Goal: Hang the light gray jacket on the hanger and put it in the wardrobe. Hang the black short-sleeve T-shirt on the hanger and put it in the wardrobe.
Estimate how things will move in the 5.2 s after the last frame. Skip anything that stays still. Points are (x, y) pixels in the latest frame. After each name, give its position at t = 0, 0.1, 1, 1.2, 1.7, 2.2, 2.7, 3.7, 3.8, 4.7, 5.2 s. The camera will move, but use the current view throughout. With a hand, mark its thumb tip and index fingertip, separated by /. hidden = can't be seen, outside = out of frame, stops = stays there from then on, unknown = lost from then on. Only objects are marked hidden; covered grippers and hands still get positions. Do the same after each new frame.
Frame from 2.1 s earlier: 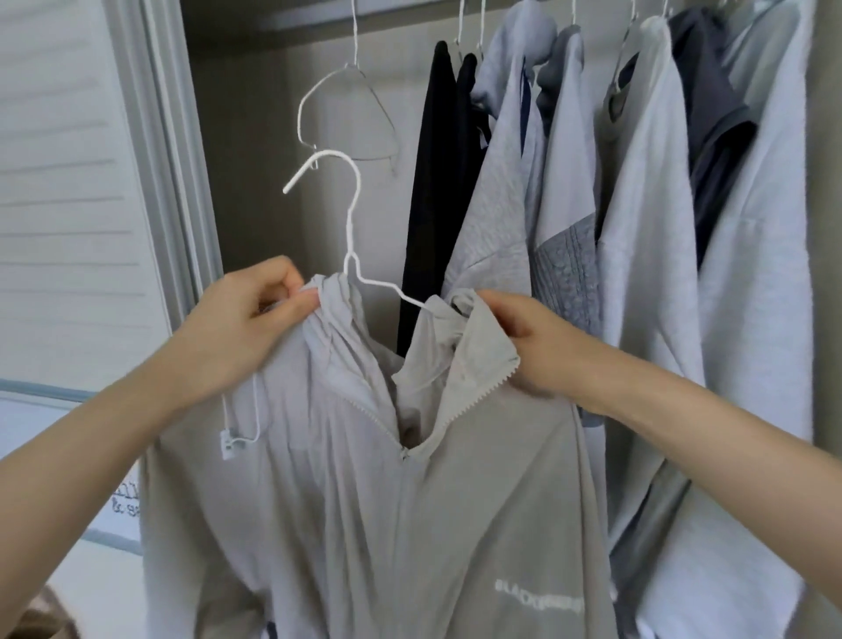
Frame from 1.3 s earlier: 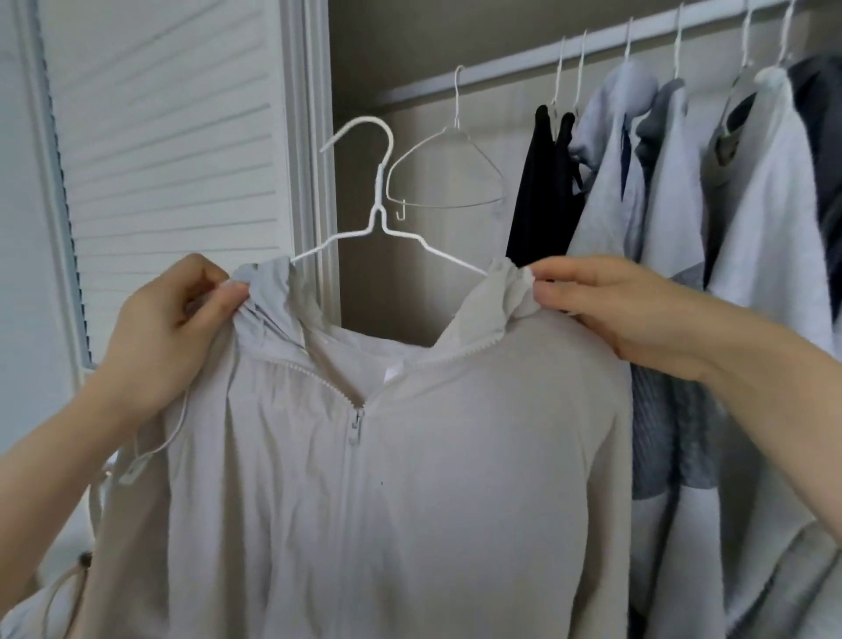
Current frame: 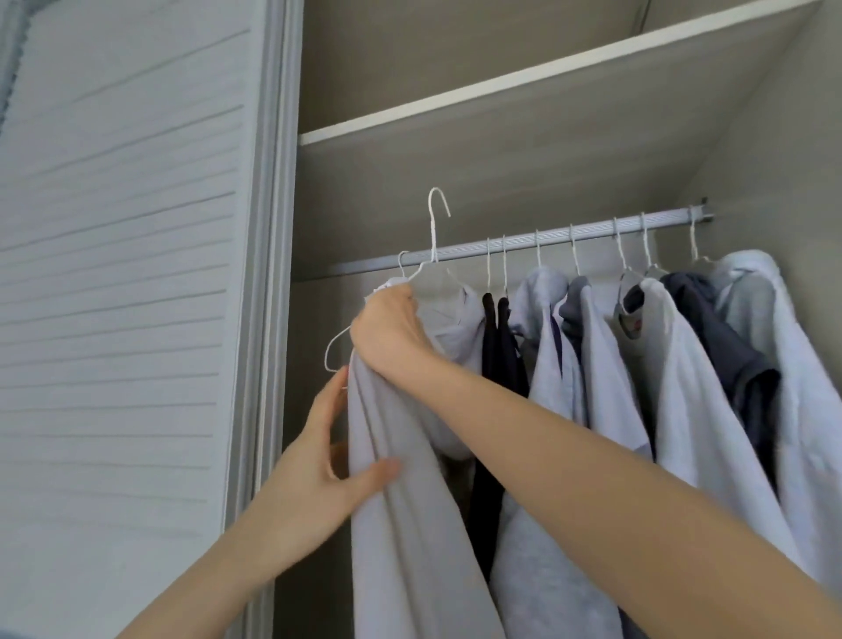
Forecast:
light gray zip jacket: (414, 501) (398, 496) (395, 479) (392, 502) (385, 581) (507, 596) hidden hidden hidden hidden hidden
white wire hanger: (434, 261) (428, 253) (442, 291) (438, 300) (437, 311) hidden hidden hidden hidden hidden hidden
left hand: (399, 457)/(359, 364) (375, 457)/(350, 388) (358, 457)/(375, 440) (358, 470)/(372, 452) (365, 539)/(372, 527) outside unknown
right hand: (364, 314)/(388, 299) (363, 310)/(388, 295) (408, 319)/(431, 308) (398, 337)/(431, 314) (374, 453)/(388, 392) outside unknown

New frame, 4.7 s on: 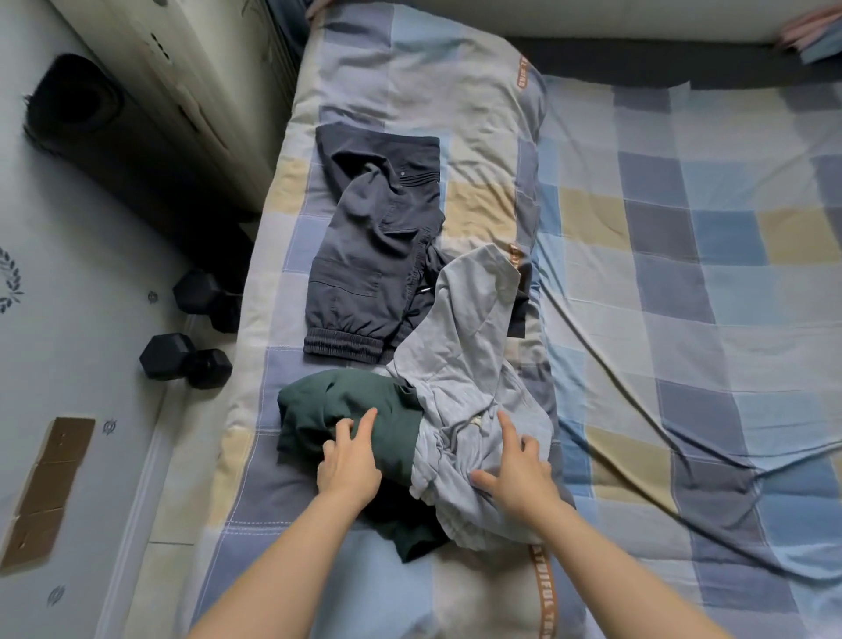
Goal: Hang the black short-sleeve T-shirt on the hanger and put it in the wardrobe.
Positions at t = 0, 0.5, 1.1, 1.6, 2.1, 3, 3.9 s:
black short-sleeve T-shirt: (391, 507) (391, 507) (391, 507) (395, 460) (411, 473) hidden hidden
dark green garment: (345, 411) (359, 397) (352, 381) stops
light gray elastic-waist garment: (467, 395) (475, 394) (479, 361) (473, 344) stops
left hand: (370, 467)/(371, 408) (354, 391)/(355, 391) (338, 374)/(341, 352) (346, 478)/(365, 444) (292, 442)/(301, 452) unknown
right hand: (473, 469)/(503, 408) (524, 377)/(512, 376) (461, 438)/(444, 411) (430, 477)/(431, 475) (496, 452)/(508, 454) unknown

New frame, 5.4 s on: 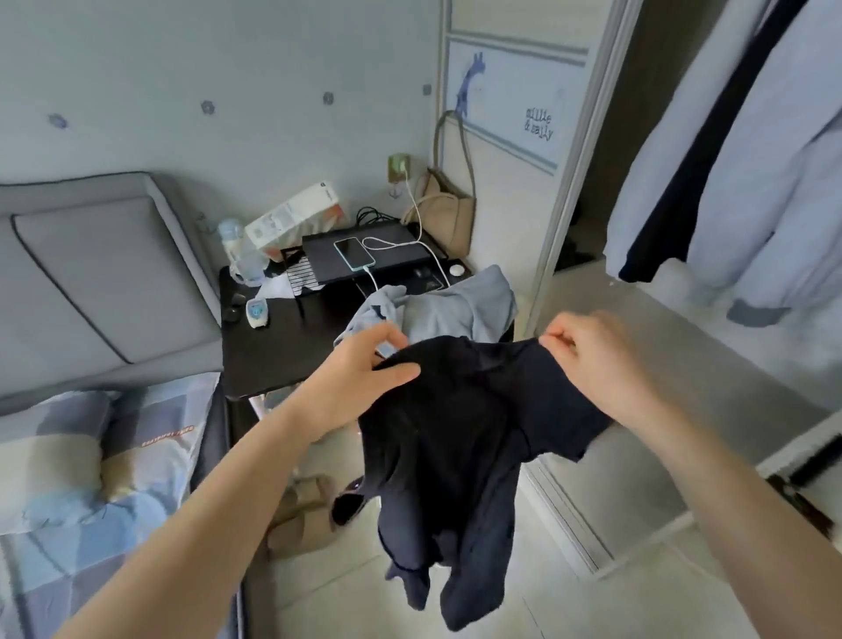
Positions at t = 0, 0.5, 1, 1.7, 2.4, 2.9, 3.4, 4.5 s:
black short-sleeve T-shirt: (467, 441) (506, 353) (567, 371) (685, 296) (652, 231) (648, 128) (616, 31) (611, 34)
left hand: (417, 366)/(410, 360) (549, 224)/(558, 224) (612, 293)/(619, 288) (670, 251)/(673, 225) (630, 155)/(635, 170) (623, 13)/(623, 32) outside outside
right hand: (546, 334)/(549, 348) (570, 326)/(589, 315) (635, 333)/(628, 335) (668, 211)/(666, 223) (738, 162)/(713, 166) (716, 24)/(711, 39) outside outside

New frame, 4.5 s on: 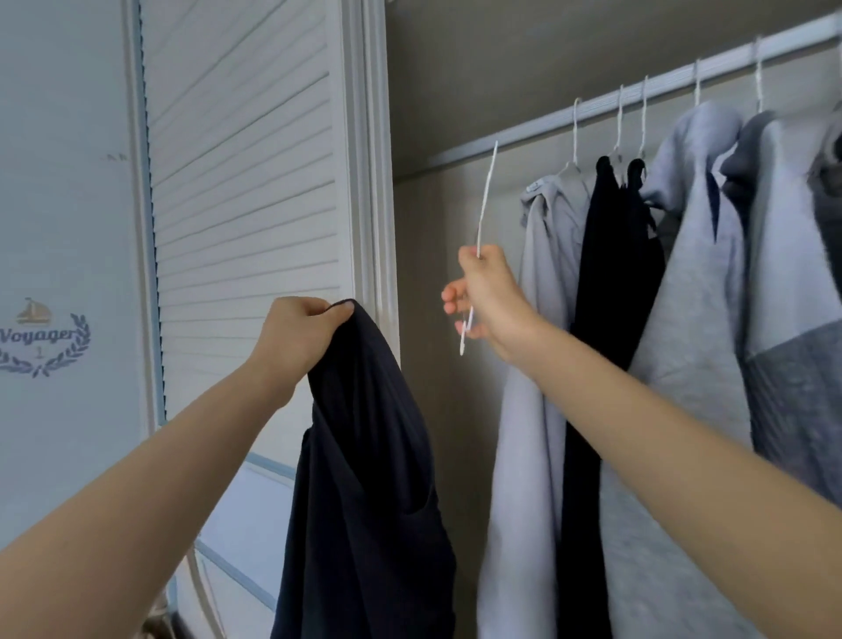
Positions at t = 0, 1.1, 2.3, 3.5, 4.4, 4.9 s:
white wire hanger: (476, 264) outside outside (556, 285) (507, 115) (521, 179)
black short-sleeve T-shirt: (368, 501) outside hidden (720, 599) (464, 320) (480, 353)
left hand: (349, 301)/(339, 331) (495, 550)/(481, 621) (624, 596)/outside (474, 404)/(474, 375) (447, 322)/(457, 279) (458, 332)/(467, 319)
right hand: (463, 254)/(457, 262) outside outside (819, 248)/(766, 292) (422, 145)/(438, 156) (457, 213)/(474, 198)

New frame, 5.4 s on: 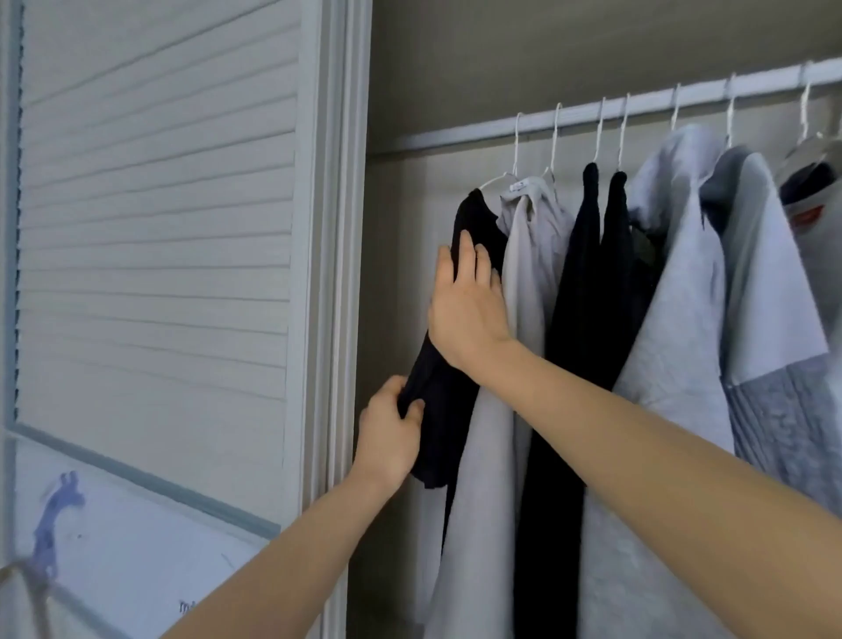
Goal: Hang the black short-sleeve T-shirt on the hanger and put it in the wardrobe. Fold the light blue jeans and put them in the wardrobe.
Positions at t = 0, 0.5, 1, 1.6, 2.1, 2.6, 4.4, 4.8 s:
black short-sleeve T-shirt: (450, 382) (490, 342) (490, 342) hidden hidden hidden hidden hidden
left hand: (414, 399)/(427, 395) outside/(395, 631) unknown
right hand: (441, 305)/(451, 246) (444, 630)/(446, 520) unknown

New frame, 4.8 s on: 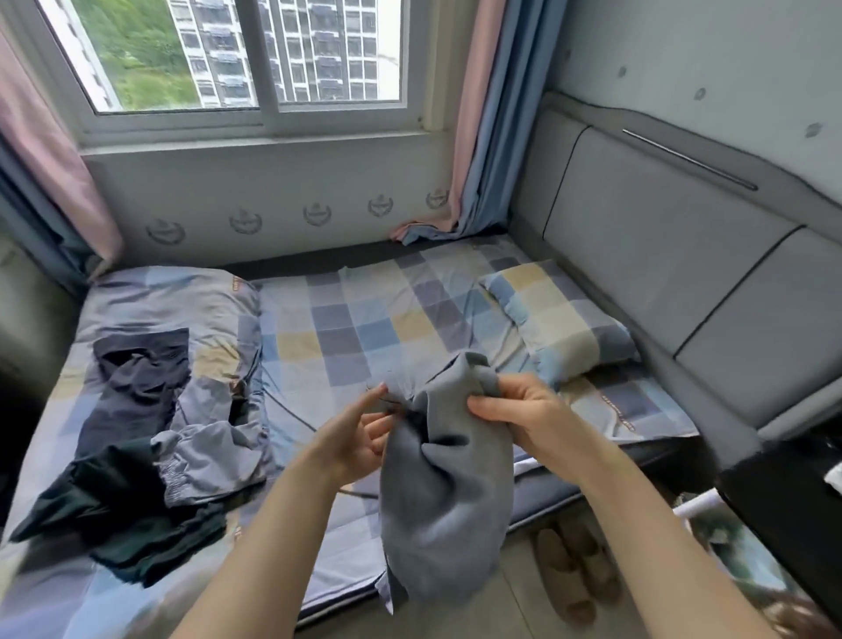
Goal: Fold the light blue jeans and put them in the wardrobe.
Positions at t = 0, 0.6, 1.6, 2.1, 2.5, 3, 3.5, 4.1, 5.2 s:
light blue-gray jeans: (447, 481) (442, 426) (436, 418) (420, 425) (379, 394) (338, 437) (365, 423) (515, 412) (397, 352)
left hand: (388, 383)/(407, 416) (408, 383)/(406, 382) (436, 404)/(397, 347) (369, 352)/(375, 344) (293, 326)/(296, 319) (215, 361)/(227, 356) (212, 365)/(222, 370) (247, 316)/(252, 311) (264, 315)/(265, 304)
right hand: (461, 408)/(451, 406) (475, 423)/(477, 433) (417, 338)/(413, 351) (424, 407)/(419, 357) (470, 474)/(446, 445) (456, 414)/(441, 397) (482, 335)/(491, 343) (646, 202)/(661, 213) (479, 283)/(478, 279)

